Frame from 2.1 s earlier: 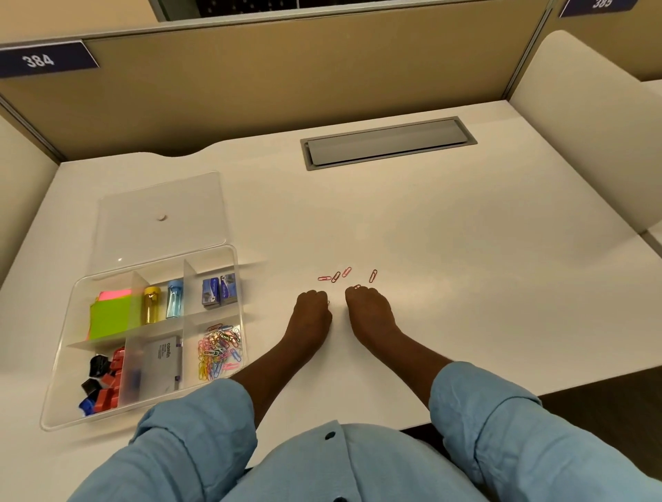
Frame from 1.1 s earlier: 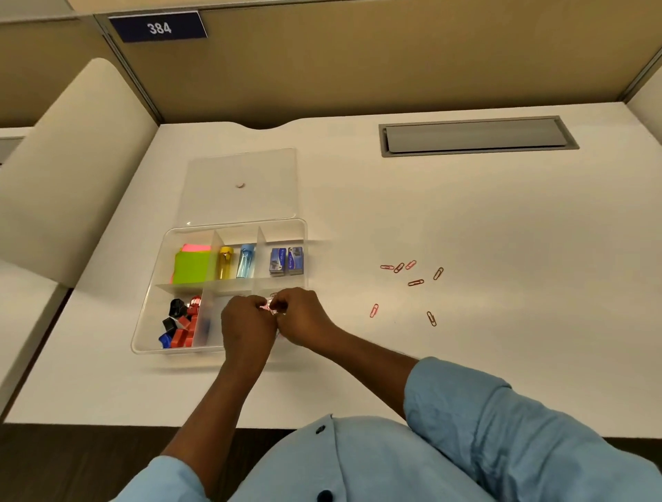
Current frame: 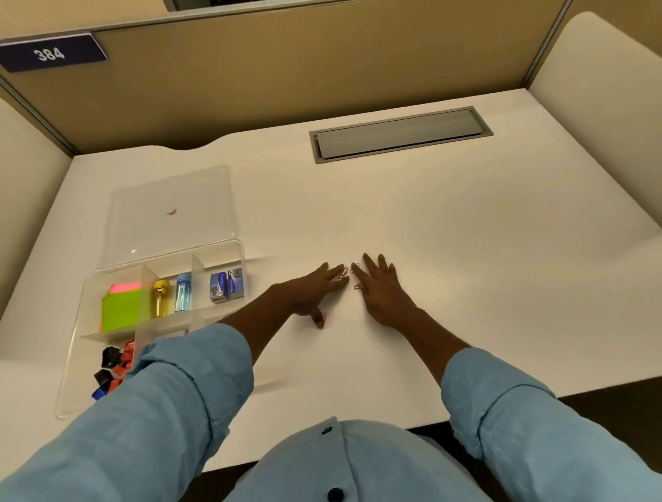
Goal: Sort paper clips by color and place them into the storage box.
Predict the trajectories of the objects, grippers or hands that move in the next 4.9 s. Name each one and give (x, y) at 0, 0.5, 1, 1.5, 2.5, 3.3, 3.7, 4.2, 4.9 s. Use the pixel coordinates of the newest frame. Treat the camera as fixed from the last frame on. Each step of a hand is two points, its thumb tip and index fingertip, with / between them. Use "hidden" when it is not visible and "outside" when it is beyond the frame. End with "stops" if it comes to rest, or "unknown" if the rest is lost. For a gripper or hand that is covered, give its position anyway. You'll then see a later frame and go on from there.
bunch of red paper clips: (343, 273) (339, 290) (333, 297) hidden hidden (333, 325) (323, 339) (288, 332) (215, 323)
bunch of red paper clips: (358, 286) (363, 296) (370, 308) (376, 313) (375, 320) (374, 318) (368, 314) (361, 310) (279, 295)
left hand: (322, 325)/(345, 272) (323, 306)/(339, 289) (322, 309)/(337, 289) (319, 322)/(329, 321) (323, 315)/(332, 313) (327, 322)/(332, 321) (323, 333)/(327, 332) (289, 326)/(294, 319) (216, 317)/(221, 307)
right hand: (365, 283)/(358, 261) (383, 312)/(363, 289) (391, 337)/(362, 305) (388, 360)/(374, 335) (385, 334)/(392, 322) (390, 316)/(380, 315) (375, 341)/(367, 314) (395, 347)/(377, 334) (278, 309)/(272, 303)

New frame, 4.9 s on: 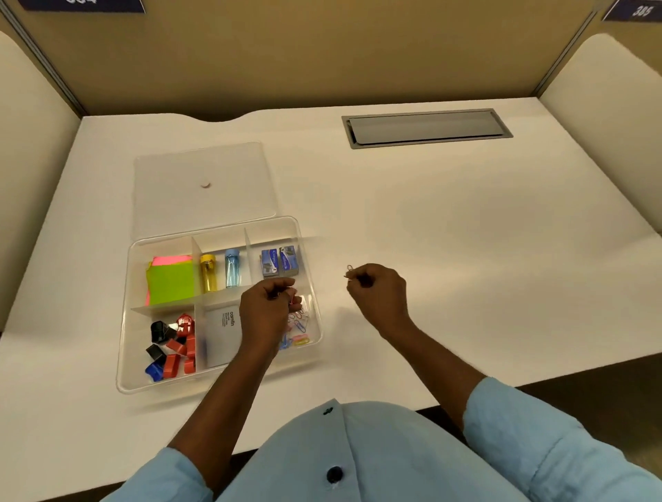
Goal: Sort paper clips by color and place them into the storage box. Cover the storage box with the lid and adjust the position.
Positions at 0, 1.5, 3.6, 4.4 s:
clear plastic lid: (205, 186) (205, 186) (186, 116) (216, 217)
left hand: (288, 290)/(291, 281) (155, 228)/(161, 226) (66, 145)/(74, 140) (83, 219)/(94, 210)
right hand: (351, 284)/(343, 278) (294, 233)/(292, 232) (283, 150)/(281, 140) (327, 188)/(320, 166)

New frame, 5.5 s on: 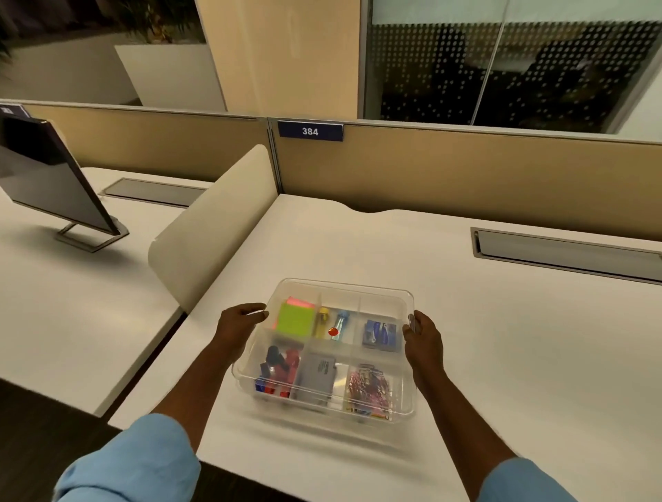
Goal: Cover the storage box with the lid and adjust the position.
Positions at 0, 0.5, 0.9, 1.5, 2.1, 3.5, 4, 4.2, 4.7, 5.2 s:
left hand: (267, 318)/(265, 309) (263, 314)/(262, 305) (262, 324)/(262, 315) (273, 283)/(272, 285) (287, 280)/(284, 286) (284, 281)/(286, 280) (271, 318)/(251, 338) (255, 340)/(238, 363) (241, 372)/(243, 376) (241, 369)/(244, 374)
right hand: (408, 328)/(416, 313) (399, 328)/(408, 314) (398, 335)/(404, 320) (397, 341)/(409, 326) (393, 343)/(409, 328) (396, 349)/(408, 308) (397, 341)/(419, 352) (405, 341)/(406, 362) (387, 414)/(393, 425) (387, 422)/(396, 423)

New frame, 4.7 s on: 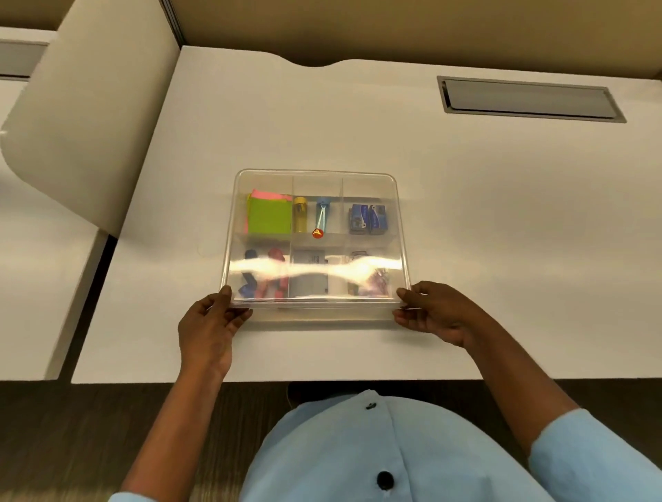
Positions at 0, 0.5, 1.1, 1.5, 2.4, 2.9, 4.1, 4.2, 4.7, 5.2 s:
left hand: (227, 289)/(231, 292) (225, 286)/(232, 291) (346, 301)/(345, 304) (344, 299)/(342, 301) (345, 297)/(347, 298) (253, 307)/(242, 319) (311, 150)/(312, 151) (323, 158)/(320, 160) (343, 168)/(337, 176) (344, 176)/(339, 176)
right hand: (399, 291)/(406, 299) (400, 297)/(410, 297) (396, 295)/(409, 297) (397, 297)/(411, 295) (398, 232)/(401, 236) (401, 232)/(408, 214) (402, 231)/(408, 208) (399, 232)/(409, 206) (390, 237)/(410, 205) (387, 237)/(410, 204)

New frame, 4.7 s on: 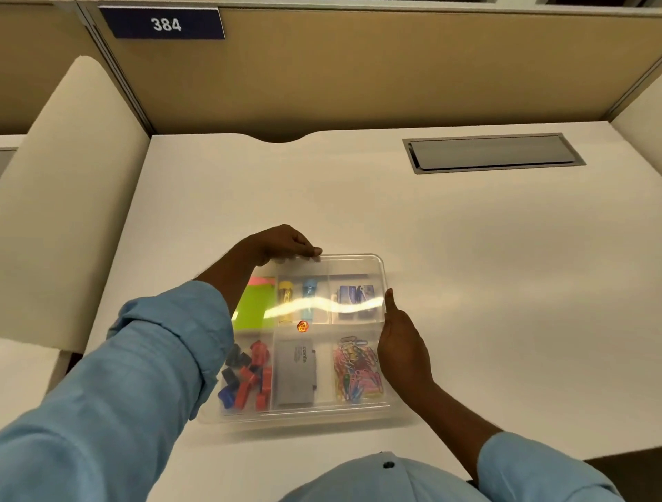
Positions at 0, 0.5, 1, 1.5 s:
left hand: (321, 253)/(316, 259) (323, 259)/(318, 257) (311, 269)/(305, 251) (288, 324)/(255, 304)
right hand: (378, 323)/(394, 286) (375, 322)/(394, 285) (386, 338)/(392, 289) (394, 315)/(393, 303)

